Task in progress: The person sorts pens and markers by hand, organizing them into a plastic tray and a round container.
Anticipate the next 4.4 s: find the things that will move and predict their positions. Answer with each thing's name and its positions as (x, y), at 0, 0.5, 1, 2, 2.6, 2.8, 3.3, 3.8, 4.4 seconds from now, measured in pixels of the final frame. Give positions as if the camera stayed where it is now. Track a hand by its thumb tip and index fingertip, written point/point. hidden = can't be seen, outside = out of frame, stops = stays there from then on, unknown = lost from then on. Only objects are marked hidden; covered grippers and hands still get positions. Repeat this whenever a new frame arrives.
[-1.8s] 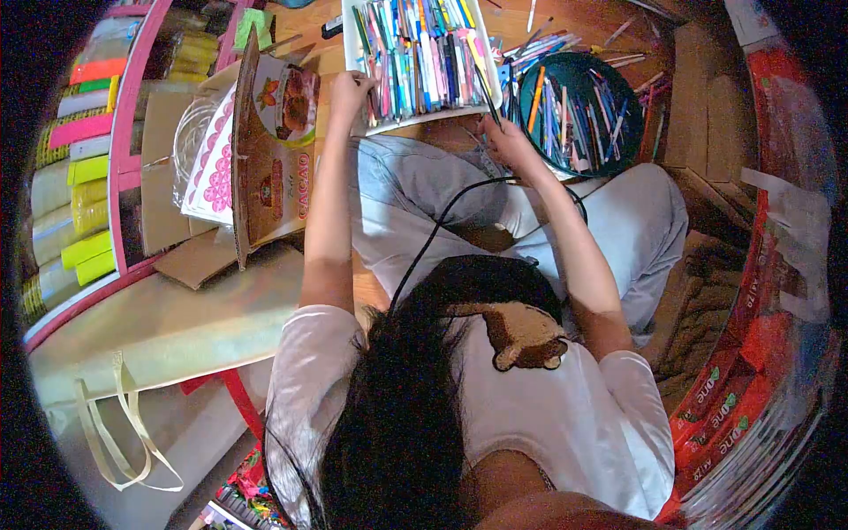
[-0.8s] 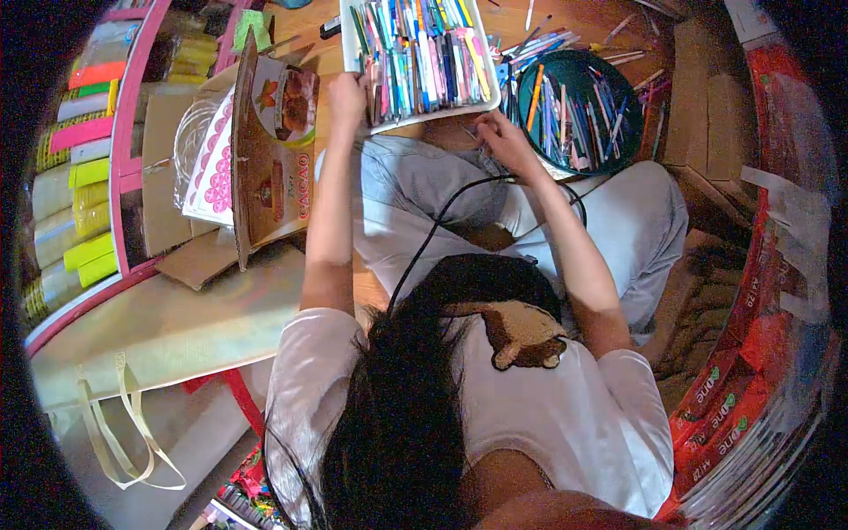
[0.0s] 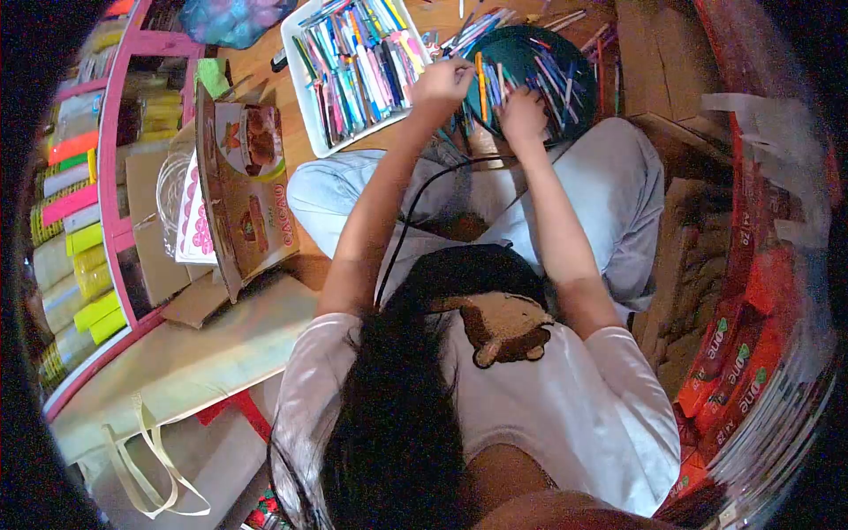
cream white pen: hidden (504, 68) (487, 76) (445, 92) (444, 90) (445, 89) (433, 95) (373, 60) hidden
left hand: (475, 71)/(469, 68) (470, 85)/(468, 88) (433, 76)/(438, 81) (420, 94)/(421, 95) (365, 82)/(356, 90) (362, 79)/(352, 84) (412, 71)/(418, 78) (408, 61)/(393, 62) (444, 106)/(440, 104)
right hand: (500, 107)/(523, 96) (493, 90)/(492, 92) (480, 92)/(474, 99) (440, 110)/(433, 114) (441, 103)/(434, 113) (441, 105)/(436, 114) (432, 116)/(434, 125) (445, 113)/(448, 114) (447, 121)/(464, 75)

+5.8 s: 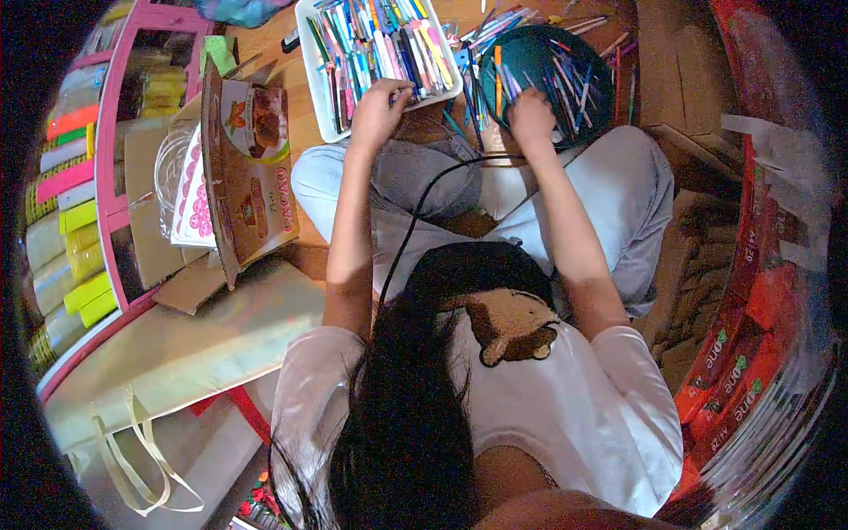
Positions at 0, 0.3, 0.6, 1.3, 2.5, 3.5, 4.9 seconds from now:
handful of pastel pens: (518, 90) (518, 86) (542, 77) (527, 68) (377, 45) (380, 45) (406, 55)
mint green pen: hidden hidden (533, 49) (526, 43) (357, 44) hidden hidden
left hand: (409, 91)/(409, 84) (420, 85)/(421, 81) (466, 78)/(467, 79) (346, 32)/(348, 38) (344, 25)/(356, 29) (363, 3)/(373, 4) outside
right hand: (515, 107)/(529, 100) (513, 102)/(524, 100) (529, 82)/(527, 90) (514, 76)/(514, 82) (363, 42)/(366, 54) (371, 46)/(378, 59) (399, 66)/(405, 72)

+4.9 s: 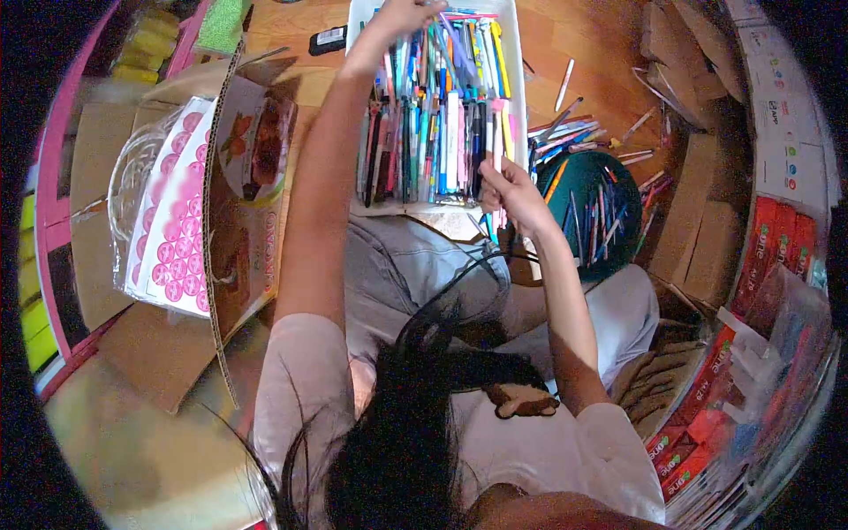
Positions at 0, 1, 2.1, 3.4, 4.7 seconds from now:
handful of pastel pens: (496, 156) (452, 68) hidden hidden hidden
bunch of mostly blue pens: (596, 215) (596, 215) (582, 203) (549, 251) (533, 253)
left hand: (444, 6)/(435, 20) (372, 69)/(374, 70) (429, 76)/(428, 67) (484, 167)/(473, 168) (453, 127)/(452, 110)
right hand: (483, 166)/(485, 176) (439, 60)/(449, 69) (573, 217)/(600, 206) (543, 246)/(532, 254) (523, 250)/(514, 240)

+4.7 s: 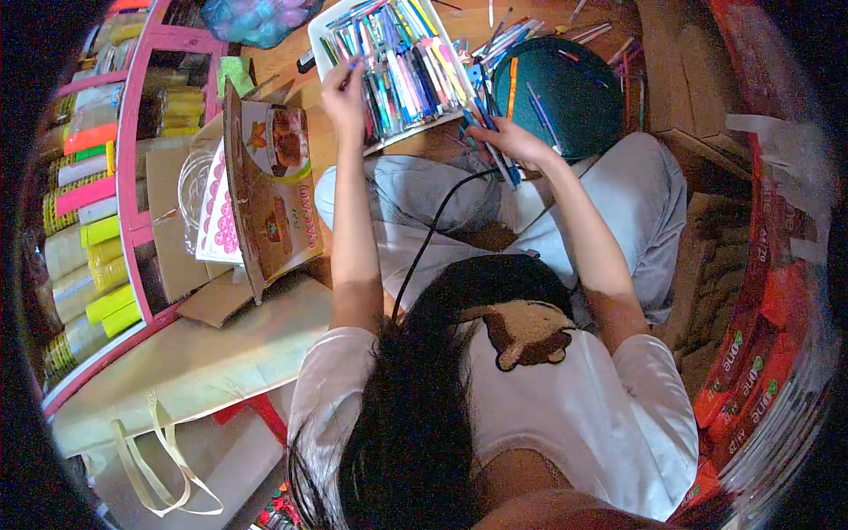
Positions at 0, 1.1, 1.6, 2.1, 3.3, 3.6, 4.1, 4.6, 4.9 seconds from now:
bunch of mostly blue pens: (490, 136) (499, 132) (498, 132) (499, 123) (502, 114) stops
light blue pen: hidden (409, 98) (380, 117) hidden hidden hidden hidden hidden hidden
pale pink pen: hidden hidden hidden (486, 138) (497, 120) (482, 97) (333, 114) (334, 115) (326, 87)
left hand: (358, 67)/(354, 58) (393, 86)/(403, 89) (385, 108)/(372, 105) (483, 139)/(475, 146) (498, 151)/(487, 153) (481, 140)/(474, 145) (347, 132)/(330, 141) (344, 130)/(331, 134) (332, 93)/(319, 100)
right hand: (470, 132)/(472, 133) (479, 115)/(477, 122) (480, 114)/(478, 124) (488, 99)/(480, 106) stops

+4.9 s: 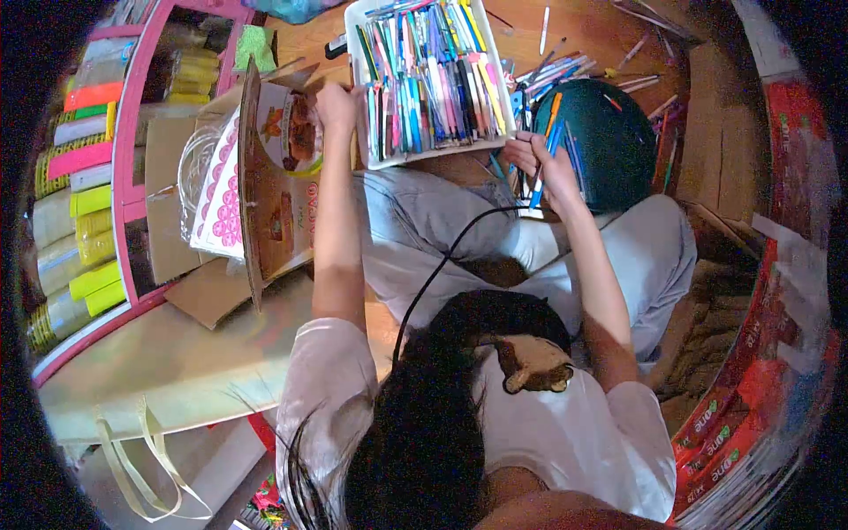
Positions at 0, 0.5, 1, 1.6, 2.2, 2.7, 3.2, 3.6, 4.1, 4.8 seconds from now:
bunch of mostly blue pens: (546, 164) (544, 157) (550, 156) (541, 161) (532, 161) (505, 116) (445, 27) (441, 26) hidden hidden
small bunch of blue and white pens: (575, 159) (575, 159) (575, 159) (575, 159) (575, 159) (575, 159) (575, 159) (574, 154) (573, 148) (582, 124)
left hand: (363, 90)/(346, 95) (381, 57)/(368, 59) (538, 181)/(519, 188) (537, 188)/(530, 186) (530, 180)/(529, 186) (500, 142)/(501, 144) (472, 28)/(455, 38) (462, 31)/(443, 25) (491, 71)/(486, 72) (363, 60)/(367, 59)
right hand: (538, 135)/(517, 137) (538, 128)/(517, 127) (551, 126)/(524, 125) (539, 128)/(515, 144) (535, 130)/(504, 141) (535, 134)/(512, 125) (559, 122)/(535, 117) (575, 120)/(557, 116) (579, 158)/(594, 160) (570, 126)/(566, 130)

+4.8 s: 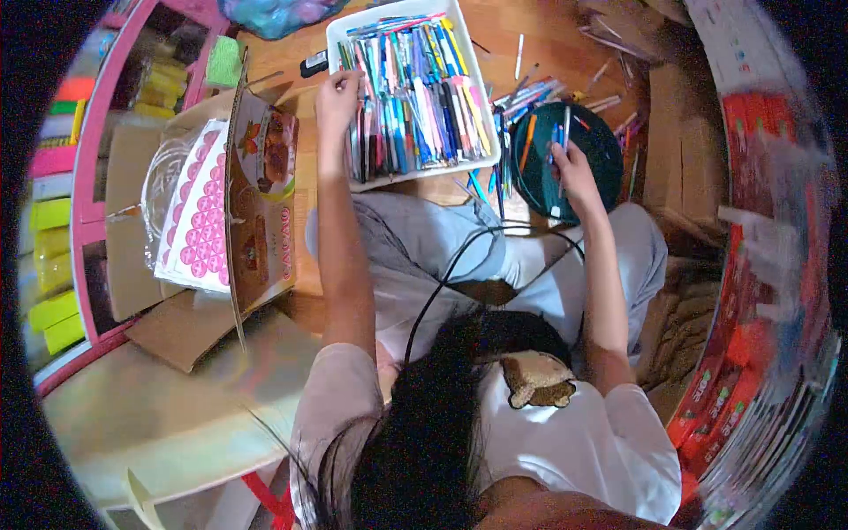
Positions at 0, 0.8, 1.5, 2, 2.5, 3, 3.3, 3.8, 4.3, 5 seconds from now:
small bunch of blue and white pens: (560, 143) (462, 25) (455, 35) (459, 43) stops
bundle of assorted white and blue pens: (530, 98) (530, 98) (530, 98) (530, 98) (521, 96) (526, 88) (542, 59) (508, 170) (509, 186) (514, 166)
left hand: (358, 74)/(360, 74) (344, 62)/(349, 62) (340, 59)/(346, 59) (359, 61)/(361, 61) (359, 60)/(361, 61) (357, 61)/(360, 61) (359, 63)/(363, 62) (504, 151)/(497, 154) (491, 163)/(477, 167) (375, 54)/(364, 63)
right hand: (554, 145)/(548, 149) (452, 31)/(465, 37) (450, 36)/(459, 35) (546, 82)/(550, 64) (538, 103)/(505, 79) (524, 83)/(521, 78) (529, 64)/(529, 61) (499, 168)/(491, 168) (503, 179)/(496, 173) (508, 160)/(499, 165)

